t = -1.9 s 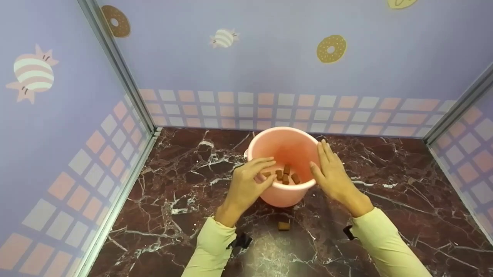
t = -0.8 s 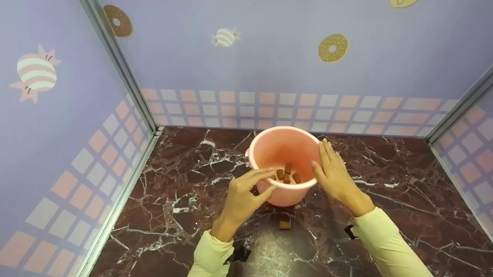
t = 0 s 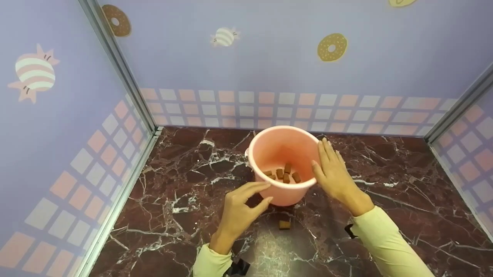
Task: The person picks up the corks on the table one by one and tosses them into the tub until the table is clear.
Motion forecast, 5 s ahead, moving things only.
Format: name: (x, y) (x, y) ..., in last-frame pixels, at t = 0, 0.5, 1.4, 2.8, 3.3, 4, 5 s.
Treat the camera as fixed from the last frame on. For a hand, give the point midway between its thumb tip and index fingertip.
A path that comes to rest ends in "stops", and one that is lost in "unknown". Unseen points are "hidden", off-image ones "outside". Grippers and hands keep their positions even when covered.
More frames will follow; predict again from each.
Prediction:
left hand: (269, 189) (270, 198) (275, 207) (284, 215) (286, 218) (285, 221) (286, 222)

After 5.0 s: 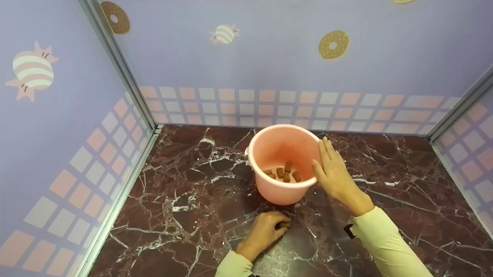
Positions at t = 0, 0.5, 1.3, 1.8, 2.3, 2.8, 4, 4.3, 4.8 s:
brown cork: (285, 224) (285, 224) (284, 224) (282, 221) (281, 217) (280, 214) (279, 205) (279, 202) (280, 198)
left hand: (286, 222) (285, 221) (284, 220) (283, 217) (282, 214) (282, 210) (282, 202) (282, 200) (282, 195)

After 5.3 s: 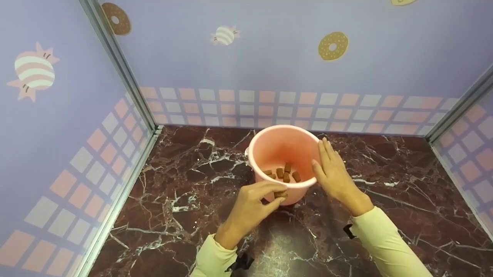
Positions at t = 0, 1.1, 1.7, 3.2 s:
brown cork: (280, 194) (279, 176) (275, 167) (297, 170)
left hand: (283, 191) (281, 173) (277, 164) (275, 160)

